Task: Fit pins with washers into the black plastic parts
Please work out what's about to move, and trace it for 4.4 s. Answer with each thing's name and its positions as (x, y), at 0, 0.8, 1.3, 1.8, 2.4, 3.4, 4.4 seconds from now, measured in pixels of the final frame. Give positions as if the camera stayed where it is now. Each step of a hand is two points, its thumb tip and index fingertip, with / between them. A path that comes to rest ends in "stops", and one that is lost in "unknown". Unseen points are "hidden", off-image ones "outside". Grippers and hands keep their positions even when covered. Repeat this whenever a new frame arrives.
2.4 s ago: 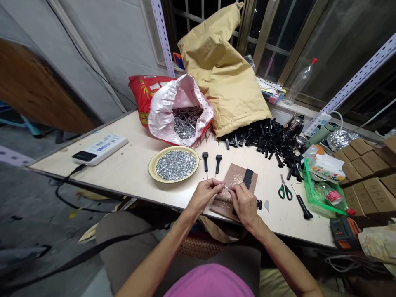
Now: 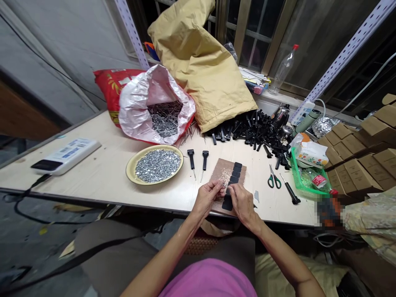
black plastic part with pin: (243, 198) (254, 186) (252, 190) (256, 176) (248, 196) (254, 187) (256, 189)
left hand: (225, 183)/(223, 184) (219, 179)/(221, 177) (219, 182)/(220, 177) (214, 181)/(217, 176) (233, 192)/(233, 194) (221, 179)/(220, 175) (221, 182)/(223, 179)
right hand: (229, 188)/(226, 189) (239, 180)/(236, 182) (238, 185)/(234, 189) (239, 182)/(234, 188) (238, 197)/(239, 192) (243, 180)/(242, 184) (244, 184)/(243, 187)

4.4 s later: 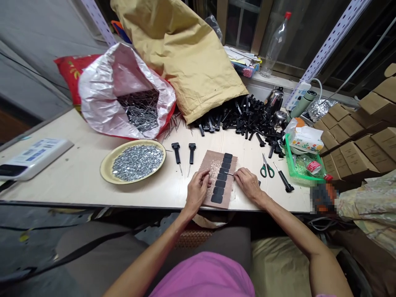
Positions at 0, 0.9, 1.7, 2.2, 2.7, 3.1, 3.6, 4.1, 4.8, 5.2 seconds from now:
black plastic part with pin: (247, 179) (234, 255) hidden hidden hidden hidden hidden hidden hidden hidden
black plastic part with pin: (192, 153) (192, 153) (192, 147) (191, 145) (191, 156) (179, 161) (194, 164) (215, 170) (220, 173) (225, 178)
left hand: (208, 175)/(211, 171) (198, 172)/(197, 168) (175, 172)/(175, 170) (140, 160)/(149, 163) (138, 152)/(144, 156) (139, 148)/(138, 153) (150, 154)/(154, 156) (174, 160)/(176, 160) (188, 162)/(189, 161) (197, 165)/(197, 164)
right hand: (234, 175)/(234, 178) (219, 232)/(222, 239) (192, 163)/(191, 166) (178, 142)/(167, 141) (171, 152)/(164, 149) (159, 156)/(151, 152) (172, 160)/(164, 156) (186, 165)/(190, 167) (195, 165)/(198, 170) (206, 168)/(204, 171)

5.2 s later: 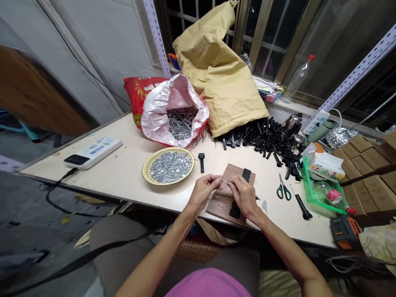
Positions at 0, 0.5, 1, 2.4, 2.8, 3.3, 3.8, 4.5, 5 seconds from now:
black plastic part with pin: (245, 195) (267, 182) (259, 201) hidden hidden hidden hidden hidden hidden
black plastic part with pin: (202, 163) (202, 163) (202, 163) (202, 163) (214, 157) (209, 166) (220, 183) (243, 198) (250, 200)
left hand: (225, 179)/(223, 178) (228, 188)/(224, 178) (223, 185)/(223, 178) (174, 171)/(180, 171) (175, 170)/(176, 174) (172, 161)/(174, 159) (201, 168)/(199, 169) (217, 177)/(215, 176) (225, 183)/(223, 182)
right hand: (230, 182)/(227, 185) (252, 180)/(249, 184) (244, 195)/(241, 199) (206, 200)/(195, 198) (203, 173)/(204, 176) (198, 164)/(194, 161) (211, 178)/(201, 172) (225, 184)/(218, 180) (229, 187)/(229, 190)

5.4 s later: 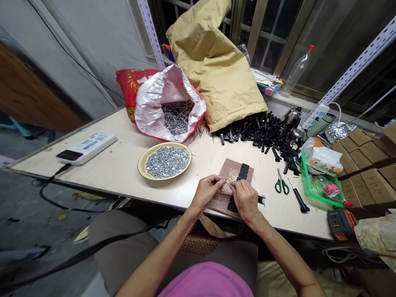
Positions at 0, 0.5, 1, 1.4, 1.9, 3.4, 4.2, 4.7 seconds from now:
black plastic part with pin: (251, 195) (246, 196) (251, 198) (264, 190) (260, 201) hidden hidden hidden
left hand: (228, 179)/(226, 180) (231, 180)/(228, 181) (234, 182)/(230, 182) (227, 180)/(225, 174) (226, 181)/(225, 175) (219, 181)/(223, 175) (224, 181)/(225, 175) (224, 179)/(227, 176)
right hand: (231, 184)/(231, 186) (233, 184)/(230, 190) (236, 188)/(232, 188) (248, 182)/(246, 183) (242, 194)/(240, 197) unknown

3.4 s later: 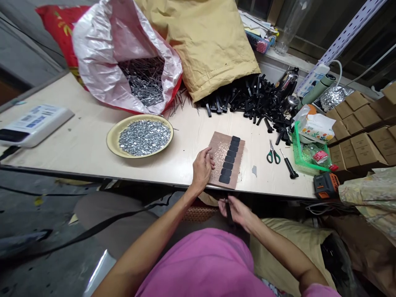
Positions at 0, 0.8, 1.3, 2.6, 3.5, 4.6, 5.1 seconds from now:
bunch of black plastic parts: hidden (214, 105) (212, 113) (194, 126) (196, 126) (173, 116) (93, 116)
handful of thin metal pins: hidden hidden (176, 93) (176, 93) (176, 93) (176, 93) (184, 97)
left hand: (210, 154)/(213, 148) (214, 154)/(216, 148) (214, 152)/(218, 149) (204, 118)/(203, 121) (206, 122)/(204, 121) (185, 109)/(186, 110) (128, 120)/(125, 128)

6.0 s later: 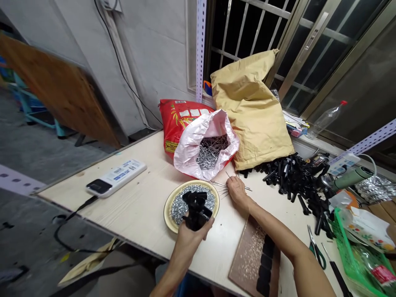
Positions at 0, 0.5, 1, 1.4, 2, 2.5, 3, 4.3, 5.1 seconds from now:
bunch of black plastic parts: (197, 210) (217, 214) (224, 220) (224, 216) (230, 212) (232, 216) (229, 215) (233, 221) (236, 209)
handful of thin metal pins: (223, 183) (242, 194) stops
left hand: (215, 217)/(206, 219) (226, 229)/(221, 215) (238, 234)/(235, 222) (238, 228)/(238, 224) (241, 226)/(238, 215) (237, 228)/(234, 217) (233, 227)/(232, 216) (235, 230)/(233, 221) (247, 222)/(244, 220)
right hand: (229, 182)/(226, 185) (258, 179)/(260, 172) (246, 207)/(243, 201) (237, 212)/(236, 218) (256, 201)/(260, 191) (252, 208)/(249, 203) (245, 213)/(242, 217) (254, 190)/(252, 193) (258, 205)/(257, 197)

